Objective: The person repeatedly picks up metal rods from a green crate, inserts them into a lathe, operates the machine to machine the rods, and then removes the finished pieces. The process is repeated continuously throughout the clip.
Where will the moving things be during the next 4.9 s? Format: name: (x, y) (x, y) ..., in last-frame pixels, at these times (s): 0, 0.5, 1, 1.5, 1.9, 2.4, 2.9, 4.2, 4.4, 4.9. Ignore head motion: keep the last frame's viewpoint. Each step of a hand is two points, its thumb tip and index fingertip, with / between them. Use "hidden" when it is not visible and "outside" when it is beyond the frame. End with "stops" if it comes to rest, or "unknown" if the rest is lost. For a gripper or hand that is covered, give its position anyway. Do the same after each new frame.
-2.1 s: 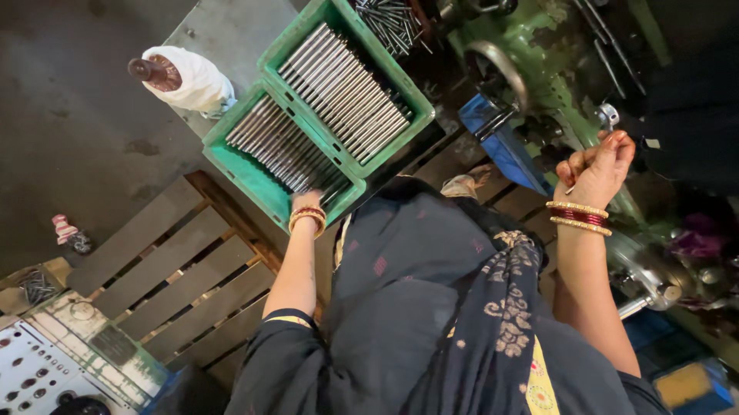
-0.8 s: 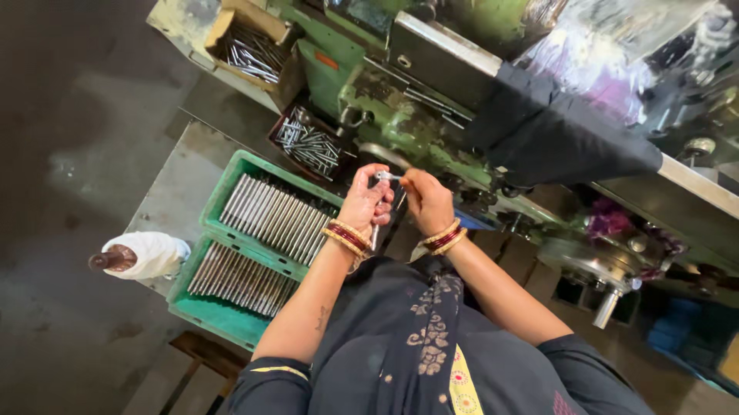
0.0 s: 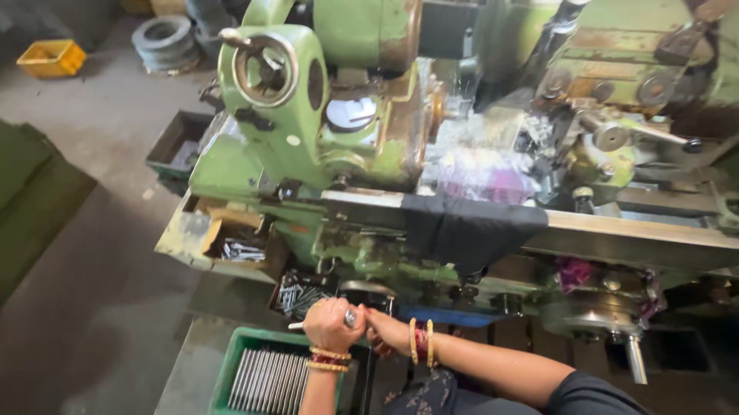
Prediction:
round metal drive dog clamp: (350, 318) (357, 328) (301, 361) (299, 362) (304, 362) (304, 361) (311, 361) (509, 149) (507, 135) (504, 116)
small metal key wrench: hidden hidden (462, 277) (452, 286) (459, 289) (463, 294) (456, 298) (679, 173) outside (690, 161)
steel rod: (314, 324) (318, 317) (306, 353) (304, 350) (310, 350) (310, 349) (317, 349) (498, 164) (527, 134) (520, 135)
left hand: (362, 304)/(346, 312) (368, 311)/(351, 322) (317, 325)/(307, 346) (317, 331)/(306, 355) (319, 335)/(306, 363) (319, 339)/(304, 366) (324, 339)/(311, 364) (522, 155)/(499, 168) (520, 98)/(520, 105) (505, 118)/(502, 124)
right hand: (362, 304)/(364, 325) (370, 301)/(373, 329) (457, 276)/(454, 283) (449, 286)/(445, 291) (455, 290)/(452, 295) (459, 295)/(456, 300) (452, 297)/(449, 303) (649, 166)/(647, 164) (736, 125)/outside (687, 161)/(686, 155)

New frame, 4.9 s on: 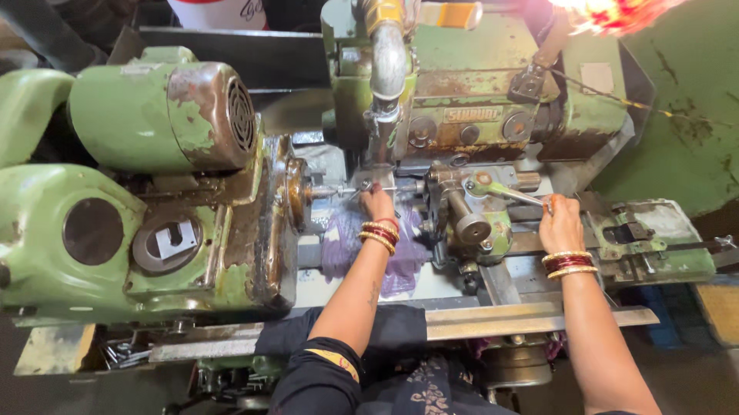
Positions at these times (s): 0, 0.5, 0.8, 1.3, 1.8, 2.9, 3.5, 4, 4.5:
round metal drive dog clamp: (366, 187) (366, 187) (365, 187) (350, 186) (342, 191) (343, 193) (343, 193) hidden hidden
round metal drive dog clamp: (343, 191) (343, 191) (343, 191) hidden hidden hidden (296, 269) outside outside
small metal key wrench: (550, 207) (553, 207) (553, 207) (553, 203) (554, 199) hidden hidden hidden outside
steel rod: (387, 204) (382, 203) (382, 203) (375, 198) (369, 201) (371, 191) (371, 191) hidden hidden
steel rod: (379, 189) (379, 189) (379, 189) (376, 190) (373, 213) hidden (308, 261) outside outside
left hand: (374, 179)/(375, 183) (375, 182)/(376, 187) (374, 181)/(374, 186) (360, 171)/(366, 185) (350, 180)/(361, 188) (376, 188)/(377, 190) (317, 272)/(292, 254) outside outside
right hand: (547, 208)/(545, 201) (549, 208)/(547, 204) (549, 208)/(547, 204) (540, 209)/(545, 214) (547, 202)/(552, 198) (738, 299)/(733, 283) (538, 347)/(553, 334) outside outside

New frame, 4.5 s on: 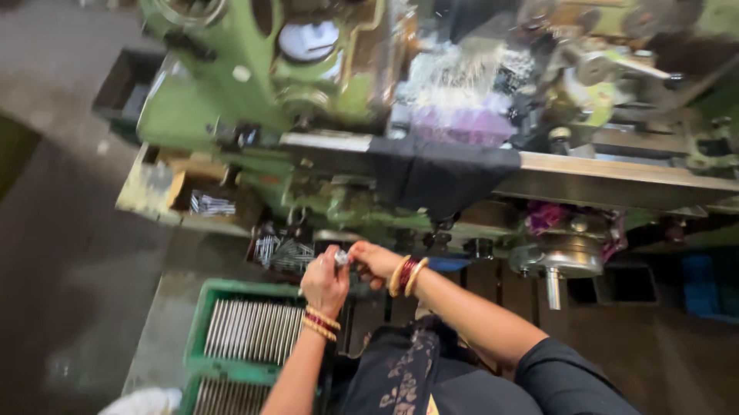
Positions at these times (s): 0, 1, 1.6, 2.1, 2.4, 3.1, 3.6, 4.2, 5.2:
round metal drive dog clamp: (342, 258) (434, 218) (438, 221) (421, 219) (399, 229) (336, 248) (331, 243) (328, 286) (271, 300)
small metal key wrench: (352, 261) (449, 240) (452, 242) (419, 246) (398, 248) (347, 253) (345, 239) hidden (421, 234)
steel rod: (320, 277) (280, 322) (276, 332) (276, 332) (276, 332) hidden hidden hidden hidden
steel rod: hidden hidden hidden hidden hidden (337, 263) (329, 253) (308, 288) (274, 289)
left hand: (347, 259)/(337, 247) (278, 324)/(275, 310) (272, 414)/outside (299, 391)/(294, 401) (291, 381)/(283, 381) (338, 253)/(329, 232) (338, 244)/(332, 235) (339, 271)/(324, 276) (293, 267)/(283, 280)
right hand: (350, 250)/(353, 259) (449, 218)/(450, 225) (454, 221)/(452, 229) (433, 222)/(433, 228) (413, 235)/(411, 237) (348, 242)/(346, 253) (347, 238)/(352, 241) (331, 273)/(349, 295) (417, 235)/(415, 240)

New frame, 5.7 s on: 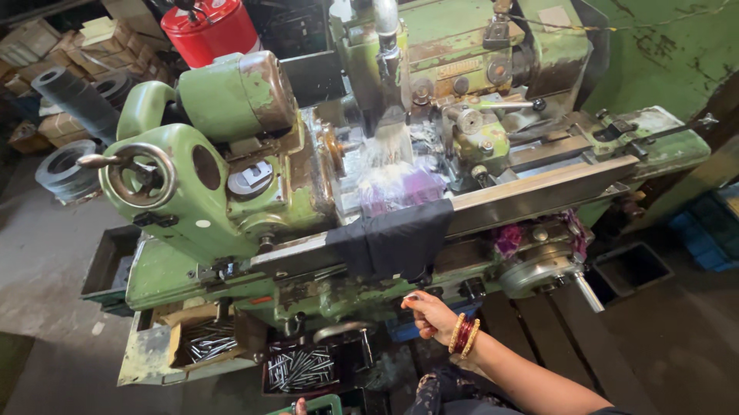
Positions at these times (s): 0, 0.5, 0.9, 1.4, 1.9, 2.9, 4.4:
round metal drive dog clamp: hidden hidden hidden hidden (325, 405) hidden (385, 128)
small metal key wrench: (411, 297) (415, 301) (419, 302) (420, 304) (423, 310) hidden (536, 104)
steel rod: hidden hidden hidden (310, 403) (327, 393) (411, 136) (404, 134)
left hand: (311, 369)/(305, 388) (319, 362)/(311, 381) (322, 363)/(315, 383) (324, 367)/(317, 388) (338, 372)/(330, 394) (394, 106)/(399, 115) (386, 123)/(393, 135)
right hand: (408, 301)/(408, 306) (409, 302)/(410, 309) (414, 304)/(415, 310) (415, 307)/(416, 313) (418, 311)/(420, 318) (530, 67)/(529, 58) (531, 103)/(530, 107)

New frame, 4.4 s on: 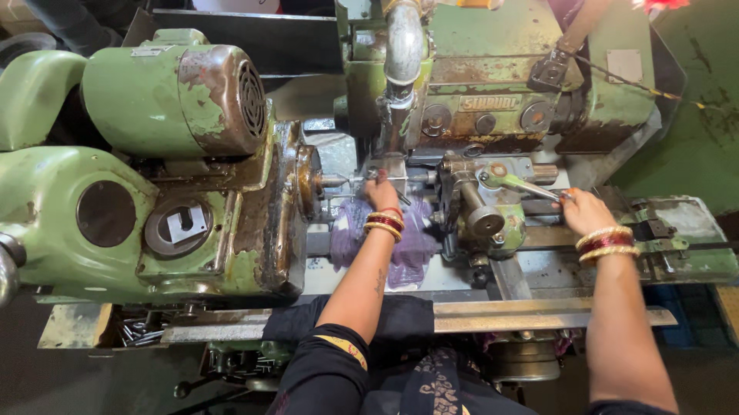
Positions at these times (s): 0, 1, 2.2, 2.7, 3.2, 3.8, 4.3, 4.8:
round metal drive dog clamp: (353, 180) hidden hidden (387, 209) outside outside outside (322, 389)
round metal drive dog clamp: (373, 175) (353, 180) (351, 181) (351, 181) hidden hidden hidden hidden
small metal key wrench: (567, 197) (568, 193) hidden hidden hidden outside outside (351, 412)
steel rod: (387, 179) (383, 197) hidden hidden outside outside outside outside
steel rod: (395, 193) (381, 185) (382, 180) (382, 180) hidden hidden hidden hidden
left hand: (378, 164)/(383, 178) (355, 165)/(366, 169) (389, 181)/(388, 183) (393, 219)/(371, 198) (190, 401)/(180, 404) outside outside outside

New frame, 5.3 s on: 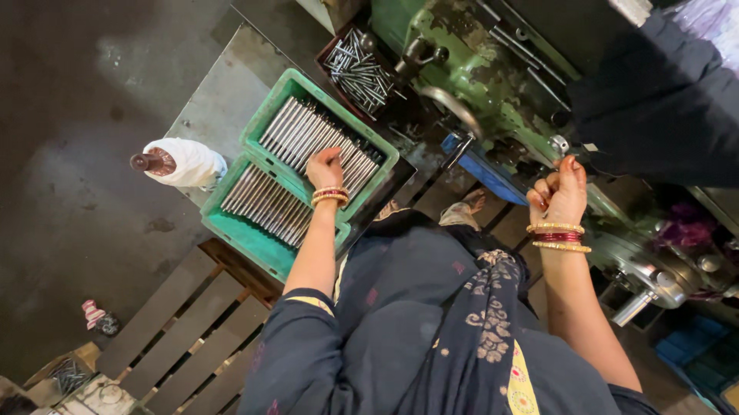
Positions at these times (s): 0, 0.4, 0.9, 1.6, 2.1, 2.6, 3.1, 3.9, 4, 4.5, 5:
round metal drive dog clamp: (559, 145) (560, 156) (570, 154) (549, 157) (479, 144) (416, 143) (425, 148) (440, 142) (404, 132) (350, 138) (353, 148)
small metal key wrench: (554, 184) (555, 195) (558, 211) (545, 213) (499, 202) (451, 199) (463, 176) (480, 141) (502, 144) (554, 158) (545, 179)
steel rod: hidden hidden hidden hidden hidden (400, 176) (399, 159) (397, 131) (417, 119) (359, 130) (360, 141)
left hand: (338, 152)/(337, 145) (335, 160)/(333, 152) (290, 222)/(302, 231) (324, 230)/(323, 233) (287, 170)/(294, 174) (417, 158)/(416, 129) (433, 164)/(442, 147) (457, 138)/(431, 139) (427, 123)/(405, 127) (380, 118)/(363, 129) (380, 125)/(359, 141)
right hand: (574, 157)/(563, 168) (575, 169)/(563, 177) (584, 170)/(570, 176) (563, 170)/(552, 178) (492, 153)/(486, 164) (437, 149)/(432, 160) (439, 152)/(437, 162) (490, 132)/(470, 149) (506, 138)/(494, 147) (546, 154)/(537, 160) (539, 173)/(530, 179)

